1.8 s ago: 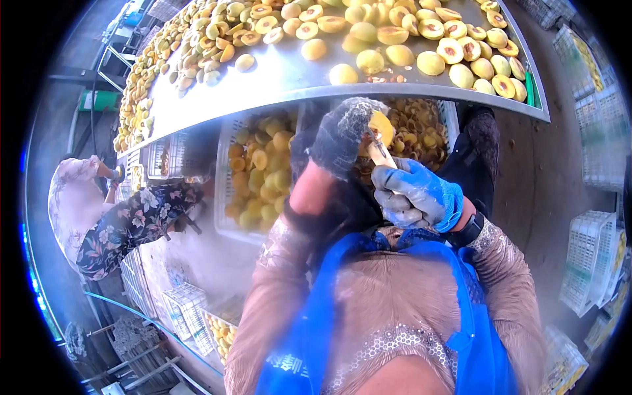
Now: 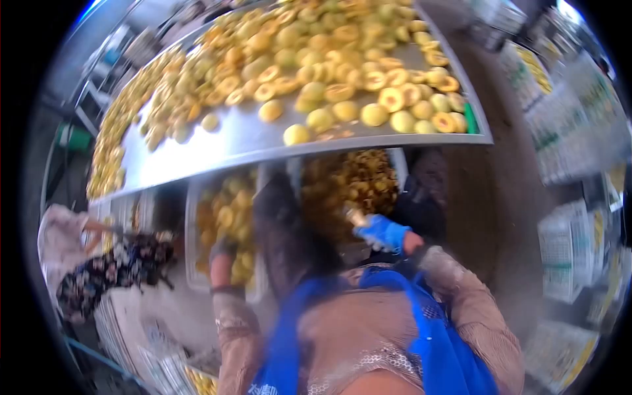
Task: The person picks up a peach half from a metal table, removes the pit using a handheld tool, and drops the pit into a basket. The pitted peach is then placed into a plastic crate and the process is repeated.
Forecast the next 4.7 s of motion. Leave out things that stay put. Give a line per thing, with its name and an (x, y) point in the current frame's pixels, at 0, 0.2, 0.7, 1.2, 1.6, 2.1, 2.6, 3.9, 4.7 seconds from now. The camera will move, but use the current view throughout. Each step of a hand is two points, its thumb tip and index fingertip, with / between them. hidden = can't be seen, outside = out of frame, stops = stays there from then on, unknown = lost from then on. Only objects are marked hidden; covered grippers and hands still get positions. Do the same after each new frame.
wooden-handled pitting tool: (357, 217) (357, 214) (357, 199) (356, 178) (326, 192) (328, 201) (346, 210) (360, 204) (311, 177)
yellow peach half: (296, 135) (296, 135) (294, 112) (270, 138) (292, 176) (315, 181) (336, 188) hidden hidden
yellow peach half: (271, 111) (271, 111) (271, 111) (271, 111) (271, 111) (271, 111) (271, 111) (269, 110) (287, 155)
left hand: (236, 242)/(229, 238) (223, 197)/(217, 196) (308, 131)/(297, 118) (257, 128)/(267, 120) (273, 154)/(288, 151) (310, 174)/(306, 162) (329, 174)/(329, 167) (266, 116)/(255, 96) (258, 143)/(278, 138)
right hand: (353, 229)/(354, 232) (356, 223)/(361, 225) (360, 216)/(359, 219) (351, 200)/(353, 202) (320, 219)/(323, 211) (323, 222)/(323, 213) (344, 239)/(341, 241) (360, 227)/(358, 221) (311, 199)/(313, 202)

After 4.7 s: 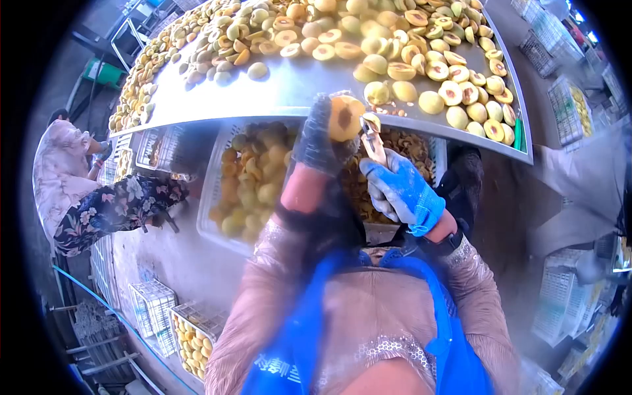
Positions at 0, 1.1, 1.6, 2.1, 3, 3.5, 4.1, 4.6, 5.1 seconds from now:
wooden-handled pitting tool: (373, 145) hidden hidden hidden hidden (380, 201) (407, 186) (398, 149) (390, 161)
yellow peach half: (345, 118) (382, 153) (385, 150) (389, 156) (393, 174) (263, 150) hidden hidden hidden
yellow peach half: (376, 93) (376, 93) (376, 93) (376, 93) (376, 93) (376, 93) (378, 89) (359, 104) (377, 134)
left hand: (325, 95)/(345, 97) (393, 152)/(390, 128) (390, 157)/(391, 137) (403, 162)/(400, 142) (406, 145)/(416, 165) (268, 145)/(255, 134) (383, 99)/(380, 77) (342, 81)/(360, 89) (371, 131)/(373, 120)
right hand: (369, 167)/(368, 171) (376, 195)/(377, 177) (389, 203)/(379, 183) (382, 204)/(383, 181) (399, 217)/(390, 217) (373, 204)/(377, 205) (399, 208)/(397, 203) (388, 175)/(391, 175) (379, 182)/(379, 179)

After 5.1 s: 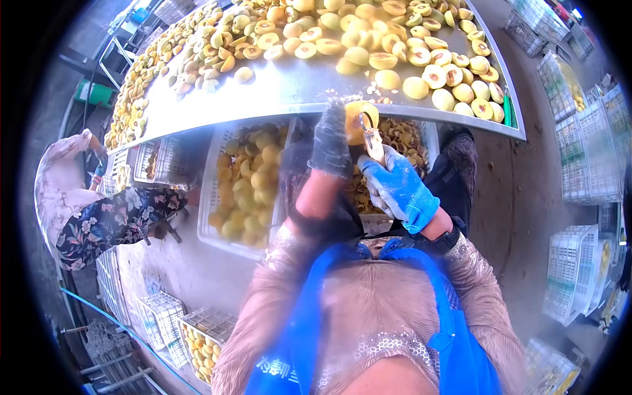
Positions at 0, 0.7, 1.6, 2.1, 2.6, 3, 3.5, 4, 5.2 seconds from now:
wooden-handled pitting tool: (373, 143) (383, 153) (390, 140) (393, 144) (398, 159) (385, 172) (383, 178) (388, 176) (389, 180)
yellow peach half: (359, 120) (370, 133) (372, 146) (374, 159) (356, 148) (359, 153) (371, 159) (378, 156) (379, 160)
left hand: (351, 116)/(354, 106) (341, 112)/(386, 108) (362, 138)/(369, 128) (369, 139)/(375, 139) (329, 127)/(362, 128) (338, 133)/(361, 128) (372, 152)/(371, 136) (361, 146)/(377, 129) (368, 144)/(387, 136)
right hand: (363, 165)/(365, 163) (373, 174)/(374, 175) (368, 160)/(373, 150) (375, 157)/(376, 157) (387, 175)/(391, 169) (375, 190)/(377, 180) (372, 194)/(373, 183) (377, 192)/(377, 188) (382, 191)/(381, 195)

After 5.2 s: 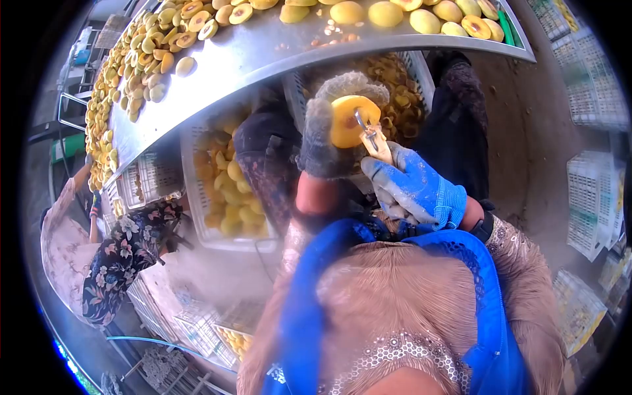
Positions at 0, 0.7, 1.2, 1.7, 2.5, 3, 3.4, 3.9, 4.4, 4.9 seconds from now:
wooden-handled pitting tool: (375, 143) (378, 129) (409, 111) (448, 100) (448, 128) (413, 146) (418, 156) (417, 155) (387, 159) (359, 164)
yellow peach half: (353, 120) (360, 97) (391, 85) (413, 112) (378, 121) (381, 124) (394, 132) (388, 123) (396, 119) (371, 119)
left hand: (330, 103)/(357, 81) (357, 102)/(347, 70) (364, 84)/(383, 50) (420, 133)/(407, 76) (353, 101)/(381, 89) (333, 86)/(386, 84) (404, 117)/(396, 101) (417, 135)/(400, 96) (394, 110)/(399, 96) (371, 112)/(376, 91)
right hand: (368, 163)/(368, 166) (363, 145)/(365, 146) (401, 133)/(399, 139) (423, 129)/(416, 118) (422, 161)/(422, 142) (405, 176)/(404, 147) (413, 195)/(412, 153) (410, 170)/(409, 171) (388, 157)/(394, 178) (366, 159)/(374, 184)

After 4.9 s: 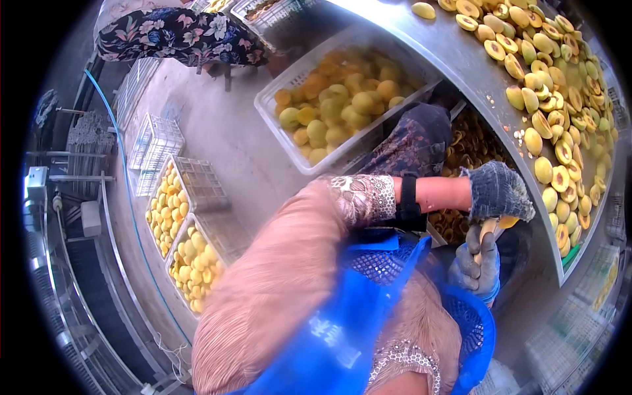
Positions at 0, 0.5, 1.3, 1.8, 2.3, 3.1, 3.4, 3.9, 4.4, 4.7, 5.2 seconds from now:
wooden-handled pitting tool: (487, 231) (485, 222) (470, 214) (467, 200) (475, 219) (510, 194) (486, 224) (499, 237) (535, 209) (522, 216) (515, 239)
yellow peach half: (508, 220) (451, 100) hidden hidden hidden hidden hidden hidden hidden hidden hidden
yellow peach half: (530, 100) (530, 100) (530, 100) (530, 100) (530, 100) (530, 100) (530, 100) (526, 98) (535, 132) (514, 169) (521, 206)
left hand: (512, 218)/(526, 216) (458, 92)/(454, 74) (317, 96)/(312, 88) (330, 130)/(326, 116) (366, 104)/(362, 94) (383, 92)/(382, 79) (484, 61)/(488, 35) (526, 102)/(529, 96) (555, 106)/(554, 118) (526, 159)/(526, 148) (534, 211)/(537, 189)
right hand: (493, 234)/(480, 247) (490, 226)/(475, 238) (473, 216)/(462, 222) (466, 203)/(457, 210) (476, 222)/(465, 227) (506, 198)/(499, 202) (480, 231)/(471, 230) (483, 249)/(485, 243) (522, 219)/(512, 220) (509, 222)/(501, 222) (497, 246)/(498, 241)

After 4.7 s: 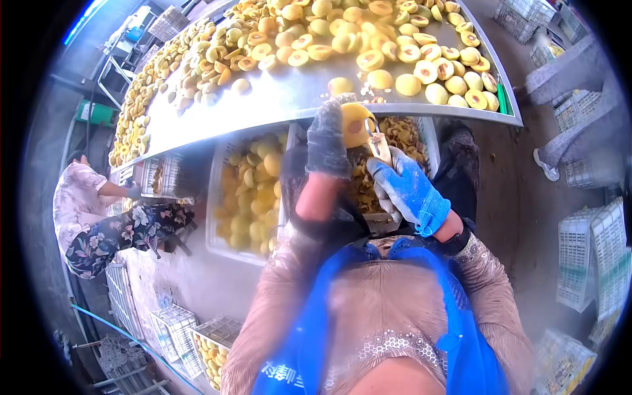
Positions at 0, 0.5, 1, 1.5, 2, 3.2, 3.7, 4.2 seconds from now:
wooden-handled pitting tool: (379, 147) (390, 167) (403, 172) (401, 168) (417, 134) (398, 171) (404, 178) (424, 173)
yellow peach half: (357, 124) (374, 142) (390, 147) (382, 144) (383, 157) (380, 152) (388, 152) (395, 151)
left hand: (344, 113)/(343, 104) (372, 137)/(365, 120) (388, 139)/(391, 122) (372, 123)/(385, 116) (406, 164)/(394, 129) (370, 142)/(374, 126) (397, 149)/(397, 138) (398, 139)/(406, 134)
right hand: (372, 164)/(373, 169) (379, 188)/(382, 183) (391, 190)/(388, 193) (391, 185)/(394, 164) (406, 150)/(397, 161) (389, 187)/(392, 173) (396, 194)/(380, 187) (423, 195)/(420, 203)

